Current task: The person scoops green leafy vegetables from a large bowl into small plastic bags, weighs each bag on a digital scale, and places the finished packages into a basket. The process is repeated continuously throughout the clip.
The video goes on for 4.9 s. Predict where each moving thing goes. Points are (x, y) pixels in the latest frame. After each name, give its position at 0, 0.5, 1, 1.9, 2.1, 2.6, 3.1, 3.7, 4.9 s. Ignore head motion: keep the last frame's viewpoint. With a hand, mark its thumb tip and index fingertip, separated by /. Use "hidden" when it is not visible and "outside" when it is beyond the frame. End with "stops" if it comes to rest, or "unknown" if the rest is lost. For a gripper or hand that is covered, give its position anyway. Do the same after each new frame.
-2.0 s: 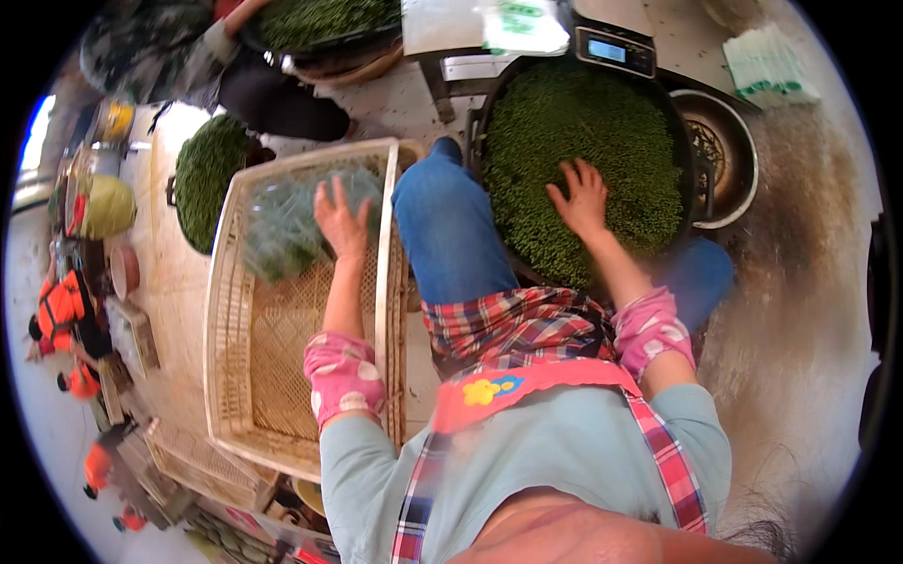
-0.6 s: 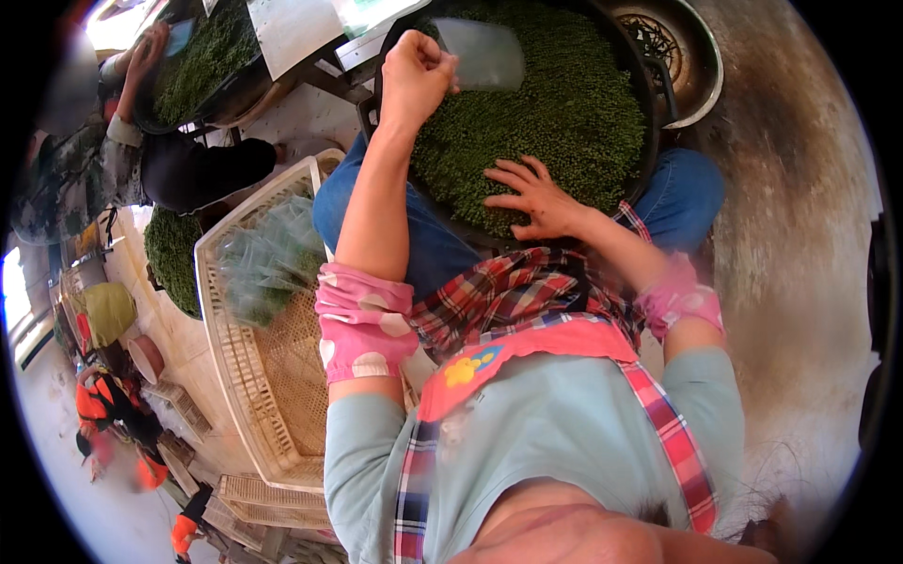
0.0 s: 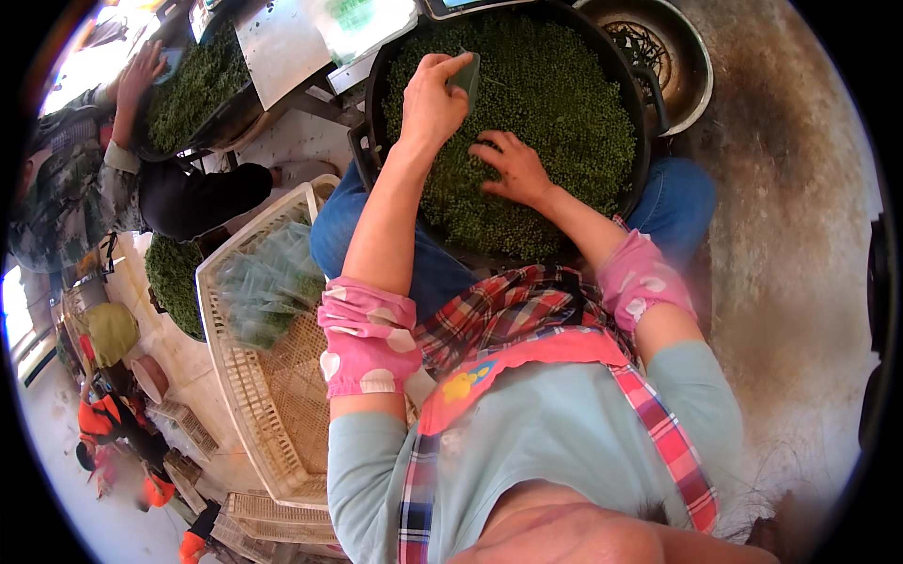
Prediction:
small clear plastic bag: (467, 79) hidden hidden (464, 66) (491, 71) (505, 105) outside outside outside
handful of green vegetables: hidden (528, 61) (498, 78) (513, 83) (498, 93) hidden hidden hidden hidden
left hand: (454, 89)/(469, 62) (475, 96)/(482, 88) (470, 88)/(474, 69) (477, 92)/(488, 61) (473, 96)/(484, 61) (490, 108)/(508, 84) (448, 51)/(448, 36) (477, 114)/(486, 92) outside
right hand: (489, 185)/(473, 149) (537, 38)/(510, 27) (499, 96)/(498, 60) (497, 92)/(507, 70) (499, 108)/(491, 79) (501, 136)/(505, 126) outside (480, 133)/(481, 119) outside

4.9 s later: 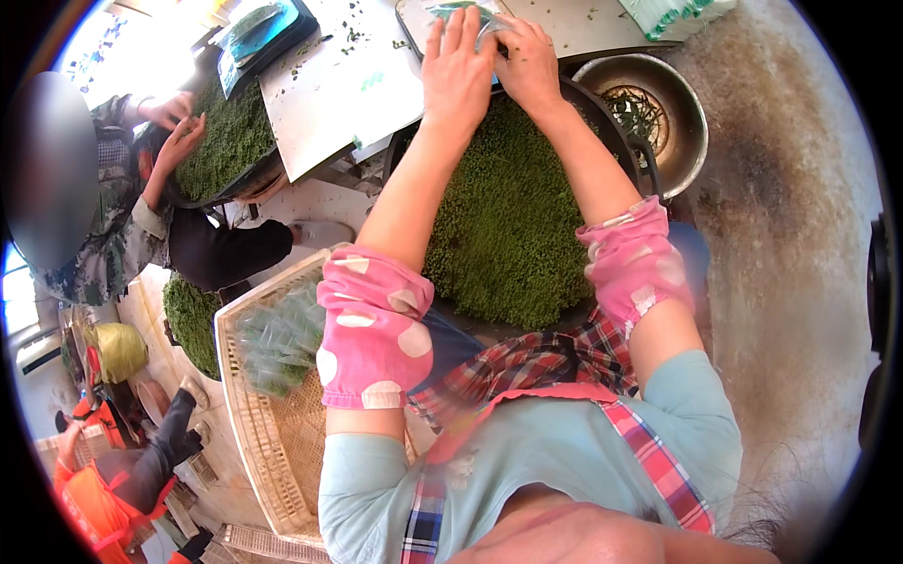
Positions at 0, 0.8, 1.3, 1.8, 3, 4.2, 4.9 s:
small clear plastic bag: (468, 17) (476, 16) (472, 31) (472, 31) (471, 32) (509, 140) (391, 221)
left hand: (485, 56)/(483, 23) (488, 49)/(477, 32) (498, 178)/(499, 174) (490, 175)/(492, 169) (503, 192)/(499, 182) (515, 170)/(496, 142) (413, 229)/(390, 190)
right hand: (489, 44)/(490, 32) (500, 46)/(504, 37) (508, 178)/(513, 168) (507, 154)/(518, 150) (481, 59)/(481, 43) (529, 171)/(515, 149) (409, 238)/(380, 234)

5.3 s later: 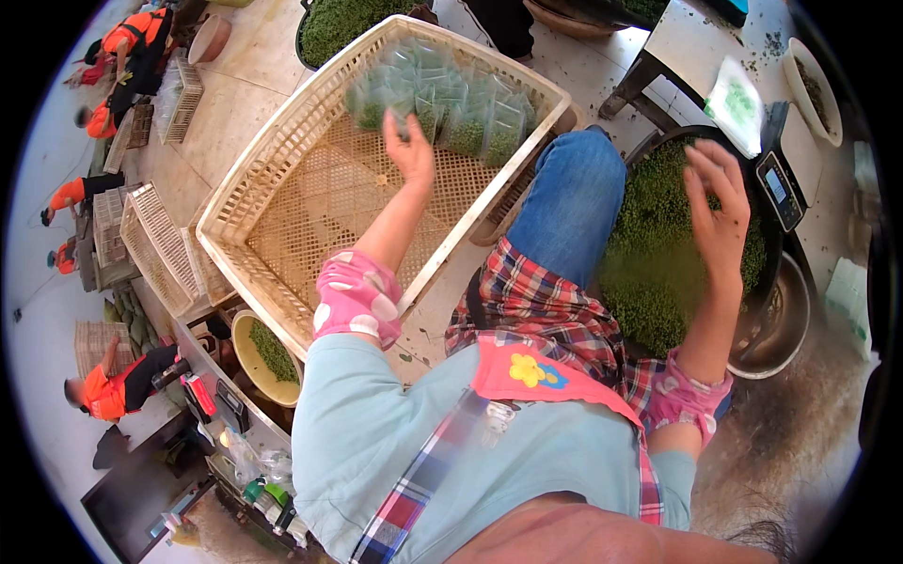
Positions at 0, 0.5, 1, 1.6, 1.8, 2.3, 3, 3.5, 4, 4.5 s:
small clear plastic bag: hidden hidden (743, 102) (727, 233) (726, 202) (731, 192) hidden hidden hidden hidden
handful of green vegetables: hidden hidden hidden hidden hidden hidden (762, 250) (729, 227) (725, 234) (727, 245)
left hand: (428, 115)/(405, 104) (442, 113)/(391, 116) (717, 121)/(726, 120) (733, 225)/(742, 224) (713, 181)/(720, 182) (721, 174)/(722, 166) (709, 218)/(713, 214) (709, 213)/(719, 208) (708, 218)/(728, 212) (706, 222)/(728, 219)
right hand: (690, 173)/(689, 150) (652, 211)/(672, 198) (621, 235)/(639, 218) (751, 227)/(734, 212) (752, 243)/(739, 242) (608, 238)/(640, 214) (789, 263)/(777, 231) (713, 241)/(732, 225) (717, 235)/(730, 227) (718, 249)/(730, 235)

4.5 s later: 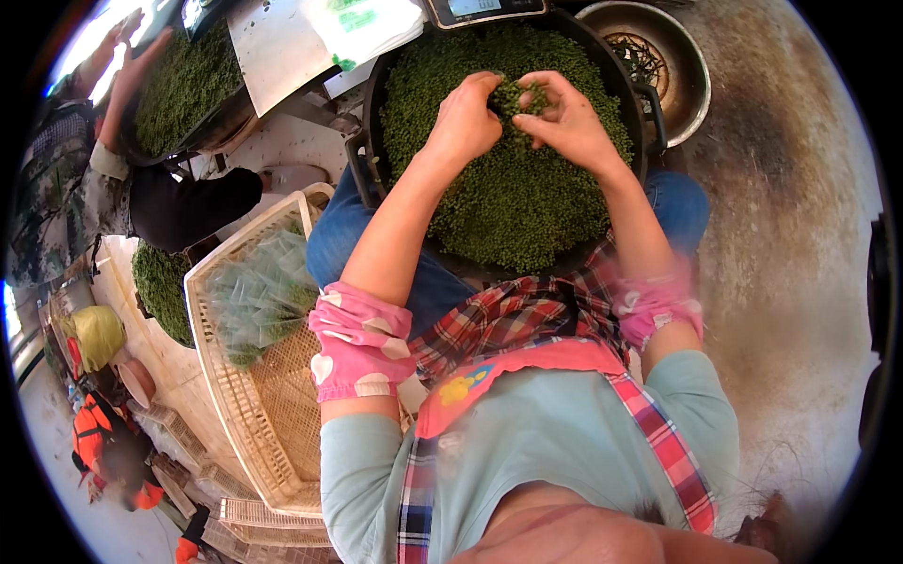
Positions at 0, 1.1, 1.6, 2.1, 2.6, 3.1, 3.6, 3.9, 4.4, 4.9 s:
small clear plastic bag: hidden (514, 114) outside stops
left hand: (483, 111)/(497, 77) (486, 78)/(497, 54) (476, 81)/(477, 58) (486, 110)/(495, 88) (477, 77)/(477, 59) (480, 80)/(481, 63) (476, 75)/(481, 64) (477, 79)/(482, 71) stops
right hand: (515, 119)/(514, 86) (531, 98)/(531, 100) (498, 69)/(509, 65) (501, 112)/(501, 101) (501, 61)/(508, 48) outside (520, 90)/(526, 83) (525, 38)/(528, 26) outside (546, 1)/outside

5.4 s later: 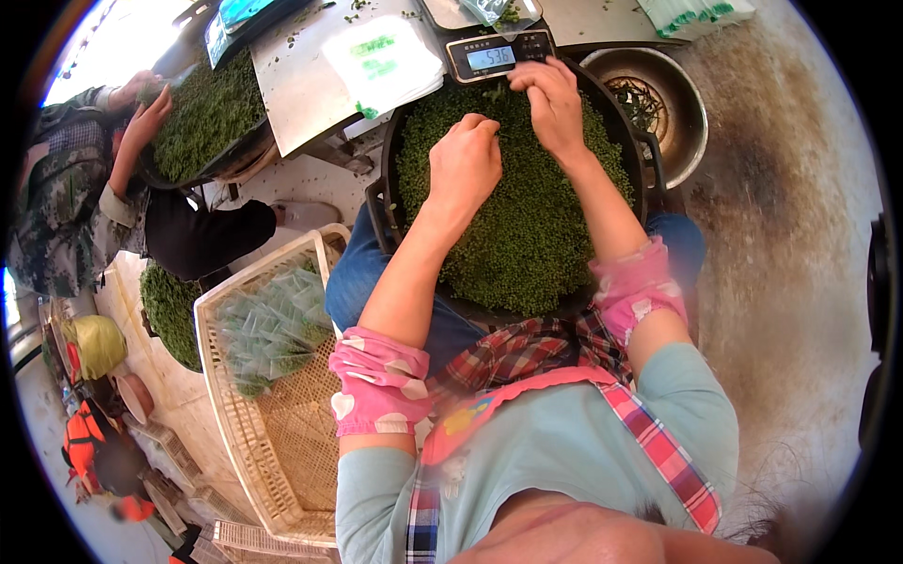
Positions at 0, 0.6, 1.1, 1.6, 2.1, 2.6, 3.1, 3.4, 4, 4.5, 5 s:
small clear plastic bag: (490, 10) outside outside (496, 3) (496, 3) (492, 3) (494, 8) (494, 8) (476, 10) (503, 115) (491, 136)
left hand: (494, 137)/(496, 127) (495, 58)/(508, 40) (507, 35)/(516, 12) (522, 104)/(523, 94) (494, 143)/(492, 139) (500, 141)/(494, 139) (507, 145)/(504, 150) (500, 154)/(495, 151) (485, 109)/(456, 63) (506, 143)/(483, 118) (497, 152)/(473, 126)
right hand: (530, 89)/(516, 78) (499, 31)/(505, 18) (521, 35)/(527, 27) (533, 106)/(531, 90) (512, 138)/(512, 133) (531, 31)/(526, 14) (512, 154)/(512, 139) (510, 162)/(508, 145) (508, 33)/(501, 17) (521, 137)/(508, 128) (514, 160)/(498, 153)

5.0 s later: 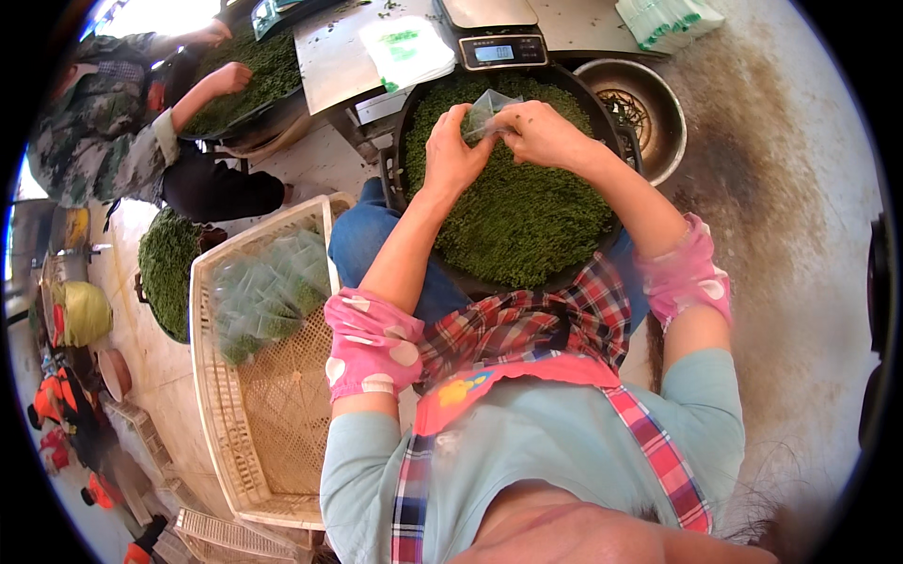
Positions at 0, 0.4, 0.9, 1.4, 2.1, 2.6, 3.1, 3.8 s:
small clear plastic bag: (488, 116) (430, 135) (284, 298) hidden hidden hidden hidden hidden
small clear plastic bag: hidden hidden hidden hidden (400, 48) (508, 127) (485, 120) hidden
left hand: (492, 131)/(473, 109) (431, 148)/(417, 122) (299, 301)/(288, 289) (260, 274)/(231, 264) (386, 72)/(389, 69) (484, 123)/(491, 113) (478, 130)/(463, 130) (493, 145)/(496, 140)
right hand: (507, 137)/(493, 132) (450, 143)/(427, 137) (313, 226)/(296, 219) (465, 202)/(470, 179) (478, 225)/(480, 193) (550, 99)/(537, 121) (481, 231)/(475, 202) (581, 86)/(534, 95)

